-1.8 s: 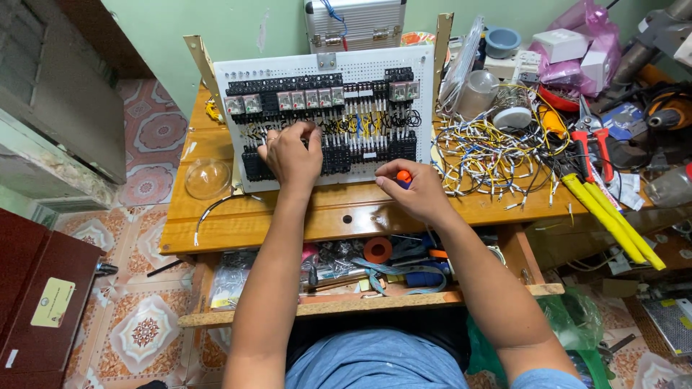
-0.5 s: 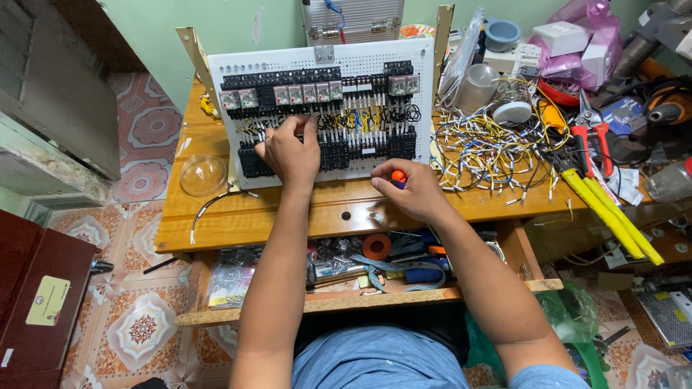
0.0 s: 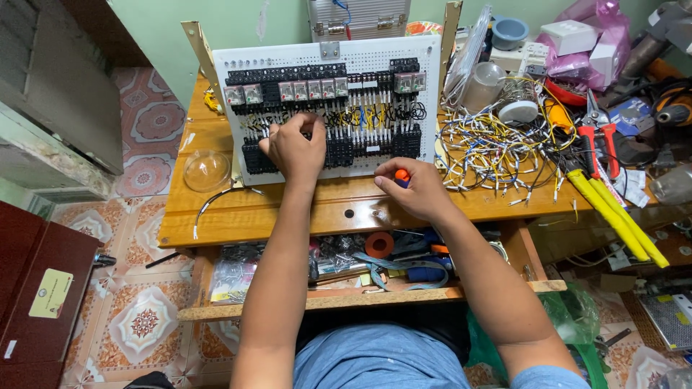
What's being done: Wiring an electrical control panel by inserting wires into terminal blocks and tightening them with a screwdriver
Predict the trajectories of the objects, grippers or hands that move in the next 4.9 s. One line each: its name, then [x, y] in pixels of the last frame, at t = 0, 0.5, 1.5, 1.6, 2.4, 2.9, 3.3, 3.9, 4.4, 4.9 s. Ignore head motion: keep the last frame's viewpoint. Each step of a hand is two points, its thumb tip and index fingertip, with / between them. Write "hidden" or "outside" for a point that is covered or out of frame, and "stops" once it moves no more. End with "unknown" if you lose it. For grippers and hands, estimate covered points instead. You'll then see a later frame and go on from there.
orange and blue screwdriver: [404, 183] [403, 182] [405, 184] [404, 183] [352, 118] [323, 112] [319, 109] [314, 106] [324, 104] [336, 103]
right hand: [378, 183]/[377, 175] [377, 182]/[376, 176] [381, 186]/[377, 171] [390, 187]/[379, 172] [347, 119]/[348, 123] [325, 109]/[326, 110] [318, 110]/[317, 116] [311, 109]/[295, 92] [315, 108]/[313, 114] [327, 100]/[343, 84]

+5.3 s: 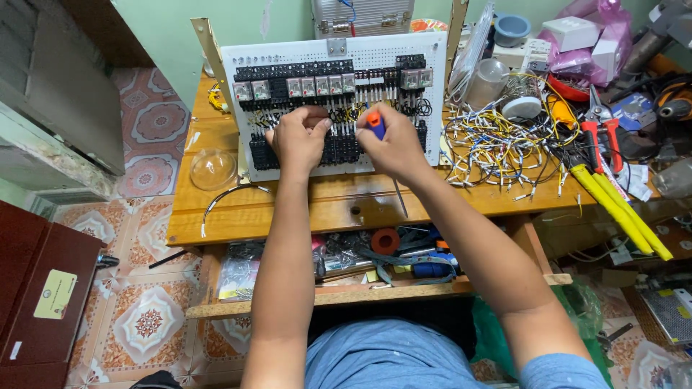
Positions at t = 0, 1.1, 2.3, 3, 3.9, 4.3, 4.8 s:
orange and blue screwdriver: [384, 146] [353, 163] [348, 146] [348, 146] [351, 145] [385, 156] [385, 159]
right hand: [360, 131]/[359, 127] [332, 138]/[330, 144] [336, 139]/[339, 136] [335, 138]/[338, 140] [333, 138]/[337, 137] [357, 138]/[358, 141] [357, 142]/[358, 146]

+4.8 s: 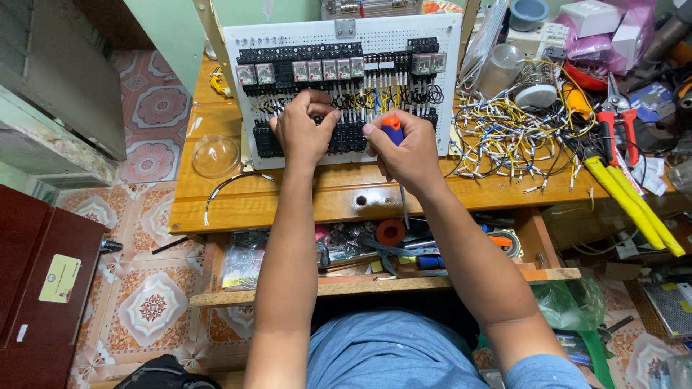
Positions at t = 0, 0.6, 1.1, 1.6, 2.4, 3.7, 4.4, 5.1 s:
orange and blue screwdriver: [396, 147] [398, 146] [379, 140] [367, 145] [341, 142] hidden [407, 164] [416, 175]
left hand: [337, 113]/[331, 99] [337, 116]/[328, 100] [336, 116]/[327, 100] [337, 116]/[328, 99] [336, 118]/[327, 104] [337, 116]/[328, 104] [333, 112]/[325, 102] [325, 152]/[312, 124]
right hand: [367, 128]/[368, 132] [370, 123]/[366, 133] [375, 145]/[383, 131] [356, 157]/[364, 139] [339, 153]/[329, 132] [337, 168]/[331, 151] [414, 140]/[419, 143] [418, 142]/[418, 151]

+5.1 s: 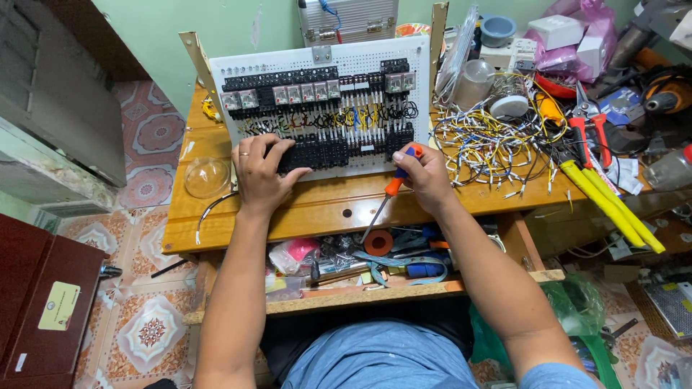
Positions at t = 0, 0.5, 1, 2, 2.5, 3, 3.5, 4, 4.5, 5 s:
orange and blue screwdriver: [395, 186] [396, 184] [395, 184] [485, 161] [564, 160] [529, 157] [572, 139] [424, 159] [413, 161] [391, 176]
short black wire with white ends: hidden hidden hidden hidden hidden [509, 167] [543, 151] [383, 175] [363, 163] [360, 167]
left hand: [307, 168]/[292, 143] [310, 172]/[294, 150] [315, 158]/[292, 139] [318, 134]/[310, 134] [321, 133]/[315, 132] [322, 133]/[315, 135] [321, 136]/[315, 133] [375, 189]/[384, 173] [360, 184]/[367, 178] [372, 182]/[369, 165]
right hand: [393, 155]/[395, 163] [396, 151]/[399, 160] [393, 154]/[394, 163] [498, 128]/[494, 141] [546, 158]/[543, 156] [509, 164]/[534, 172] [548, 139]/[555, 146] [395, 158]/[388, 143] [381, 153]/[381, 146] [371, 172]/[371, 169]

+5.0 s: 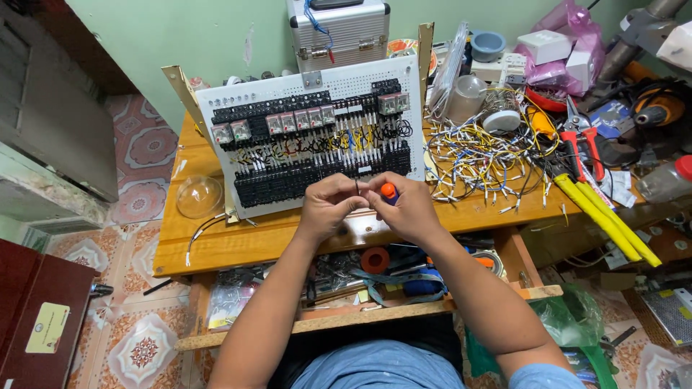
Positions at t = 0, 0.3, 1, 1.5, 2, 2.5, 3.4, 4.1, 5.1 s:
left hand: [370, 202]/[367, 185] [367, 196]/[364, 185] [367, 192]/[369, 200] [364, 189]/[366, 205] [362, 196]/[358, 215] [366, 189]/[370, 200] [361, 191]/[360, 183] [348, 176]/[345, 174] [353, 181]/[350, 178]

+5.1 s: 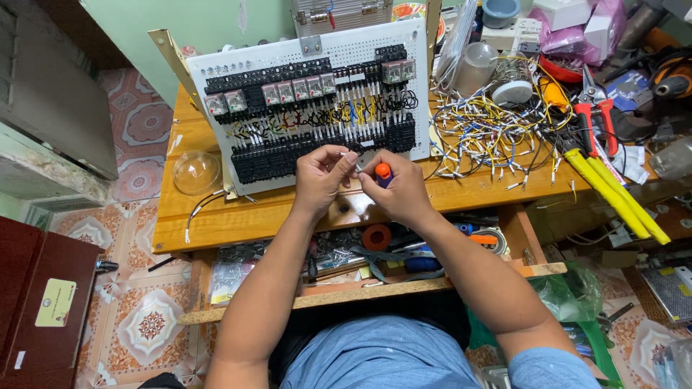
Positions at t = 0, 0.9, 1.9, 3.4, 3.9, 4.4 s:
orange and blue screwdriver: [384, 177] [384, 179] [380, 181] [378, 185] [355, 182] [332, 168]
short black wire with white ends: [355, 161] [284, 124] [294, 123] [298, 128] stops
left hand: [355, 155]/[352, 153] [292, 120]/[286, 121] [300, 133]/[298, 117] stops
right hand: [361, 175]/[365, 175] [358, 176]/[361, 174] [356, 178]/[358, 179] [356, 187]/[354, 177] [352, 188]/[356, 171] [328, 189]/[333, 171]

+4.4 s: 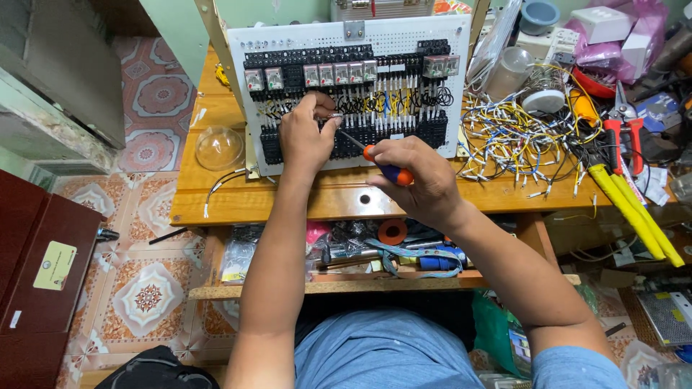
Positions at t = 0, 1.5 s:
right hand: [369, 177]/[376, 159] [331, 173]/[337, 160]

